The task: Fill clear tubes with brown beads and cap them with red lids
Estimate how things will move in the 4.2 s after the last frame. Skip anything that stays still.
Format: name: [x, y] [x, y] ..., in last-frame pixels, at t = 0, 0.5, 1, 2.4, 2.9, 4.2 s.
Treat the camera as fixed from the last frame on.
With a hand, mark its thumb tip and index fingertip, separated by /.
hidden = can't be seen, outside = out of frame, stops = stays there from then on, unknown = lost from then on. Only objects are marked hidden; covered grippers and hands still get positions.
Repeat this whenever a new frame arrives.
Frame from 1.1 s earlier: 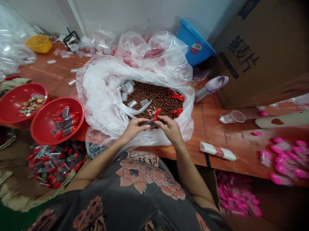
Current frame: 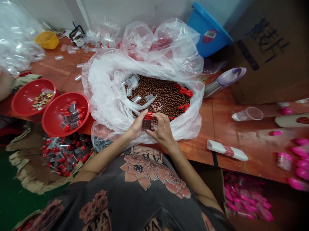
clear plastic tube: [149, 98] [149, 98] [149, 98] [171, 101] [176, 93] [158, 113]
red lid: hidden hidden hidden [175, 115] [174, 114] [169, 109]
right hand: [147, 128]/[152, 113] [143, 131]/[143, 116] [160, 117]/[161, 106] [178, 118]/[174, 113] [178, 117]/[175, 110] [168, 112]/[165, 107]

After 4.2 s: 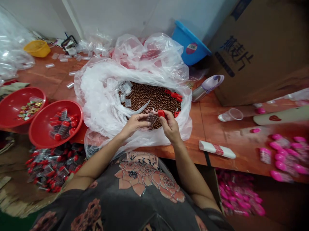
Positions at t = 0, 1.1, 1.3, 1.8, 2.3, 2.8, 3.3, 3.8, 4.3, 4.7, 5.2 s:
clear plastic tube: [152, 118] [145, 120] [144, 120] [144, 122] [144, 122] [143, 122] [141, 123] [140, 129] [139, 129] [134, 131] hidden
red lid: [161, 114] [155, 113] [156, 114] [153, 117] [155, 117] [157, 116] [146, 119] [141, 123] [140, 122] [135, 124] hidden
left hand: [151, 124]/[154, 116] [144, 126]/[147, 117] [144, 125]/[146, 117] [144, 127]/[145, 119] [143, 127]/[145, 119] [143, 127]/[144, 120] [143, 127]/[144, 119] [141, 118]/[144, 122] [136, 115]/[145, 116] [136, 119]/[139, 115] [53, 101]/[59, 101]
right hand: [161, 116]/[158, 112] [155, 117]/[150, 114] [155, 118]/[151, 114] [154, 120]/[150, 115] [155, 121]/[152, 115] [155, 120]/[152, 114] [148, 125]/[144, 114] [140, 133]/[140, 119] [137, 135]/[139, 119] [132, 136]/[133, 120] [137, 130]/[134, 119]

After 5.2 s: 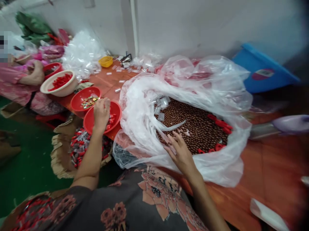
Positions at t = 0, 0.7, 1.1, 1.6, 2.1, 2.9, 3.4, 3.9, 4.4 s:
clear plastic tube: [161, 117] [169, 113] [180, 115] [185, 113] [183, 122] [179, 138] [176, 138] [173, 140] [177, 141]
red lid: hidden hidden [220, 122] [214, 125] [207, 129] [197, 132] [188, 132] [176, 136] [184, 136]
left hand: [112, 100]/[114, 101] [170, 113]/[170, 113] [183, 113]/[180, 114] [189, 113]/[190, 112] [183, 122]/[182, 120] [175, 140]/[178, 136] [171, 141]/[176, 136] [171, 147]/[175, 140] [173, 146]/[175, 139]
right hand: [167, 147]/[167, 134] [216, 138]/[215, 129] [217, 126]/[219, 119] [212, 129]/[214, 123] [203, 134]/[203, 130] [193, 136]/[189, 132] [192, 138]/[189, 130] [180, 141]/[181, 134] [190, 139]/[189, 135]

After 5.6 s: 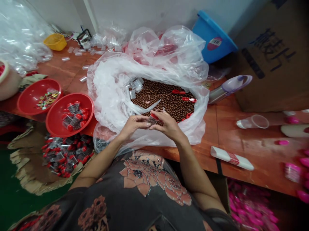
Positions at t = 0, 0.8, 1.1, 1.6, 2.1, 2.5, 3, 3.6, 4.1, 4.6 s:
clear plastic tube: [153, 120] [152, 125] [153, 124] [152, 120] [145, 119] [145, 121] [149, 127] [147, 123] [150, 126] [147, 127]
red lid: [154, 116] [156, 122] [157, 120] [156, 116] [151, 113] [152, 114] [152, 120] [154, 115] [151, 118] [147, 119]
left hand: [151, 125]/[152, 120] [152, 129]/[154, 124] [153, 127]/[154, 121] [151, 123]/[152, 118] [142, 113]/[147, 114] [145, 115]/[147, 115] [150, 122]/[154, 123] [147, 117]/[152, 118] [147, 111]/[155, 120] [146, 111]/[150, 124]
right hand: [149, 128]/[149, 111] [155, 126]/[152, 117] [156, 124]/[153, 116] [149, 127]/[150, 110] [168, 112]/[165, 111] [165, 109]/[165, 109] [151, 116]/[151, 116] [165, 115]/[161, 113] [145, 130]/[152, 112] [143, 130]/[147, 114]

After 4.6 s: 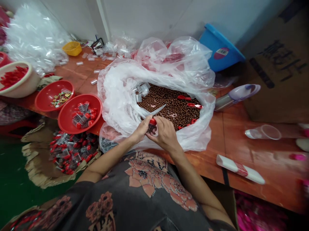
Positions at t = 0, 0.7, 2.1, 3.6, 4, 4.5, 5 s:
clear plastic tube: [139, 98] [139, 98] [168, 97] [166, 113] [165, 118] [165, 121] [163, 124]
red lid: hidden hidden [183, 122] [182, 112] [165, 111] [161, 114] [161, 115]
right hand: [148, 132]/[153, 116] [153, 127]/[154, 114] [182, 123]/[182, 120] [180, 117]/[181, 109] [171, 116]/[168, 112] [158, 126]/[162, 113] [156, 128]/[161, 114]

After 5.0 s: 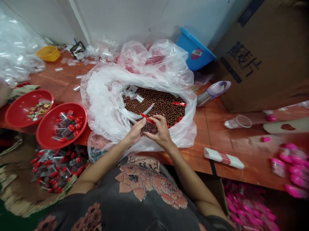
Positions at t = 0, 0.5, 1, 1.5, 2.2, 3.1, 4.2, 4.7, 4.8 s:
clear plastic tube: [150, 128] [139, 128] [141, 130] [145, 128] [144, 131] [142, 130] [103, 119] hidden hidden
red lid: [148, 119] [138, 120] [140, 122] [143, 122] [145, 122] [143, 122] [103, 113] hidden hidden
left hand: [147, 119]/[153, 122] [140, 118]/[146, 119] [144, 122]/[148, 117] [142, 120]/[150, 114] [139, 118]/[151, 115] [138, 114]/[150, 115] [100, 110]/[106, 112] [125, 97]/[127, 98] [137, 99]/[139, 100]
right hand: [145, 132]/[148, 118] [162, 120]/[159, 120] [152, 123]/[149, 122] [143, 133]/[146, 118] [149, 128]/[144, 123] [139, 136]/[145, 118] [137, 136]/[138, 119] [177, 107]/[173, 103] [178, 106]/[174, 101]

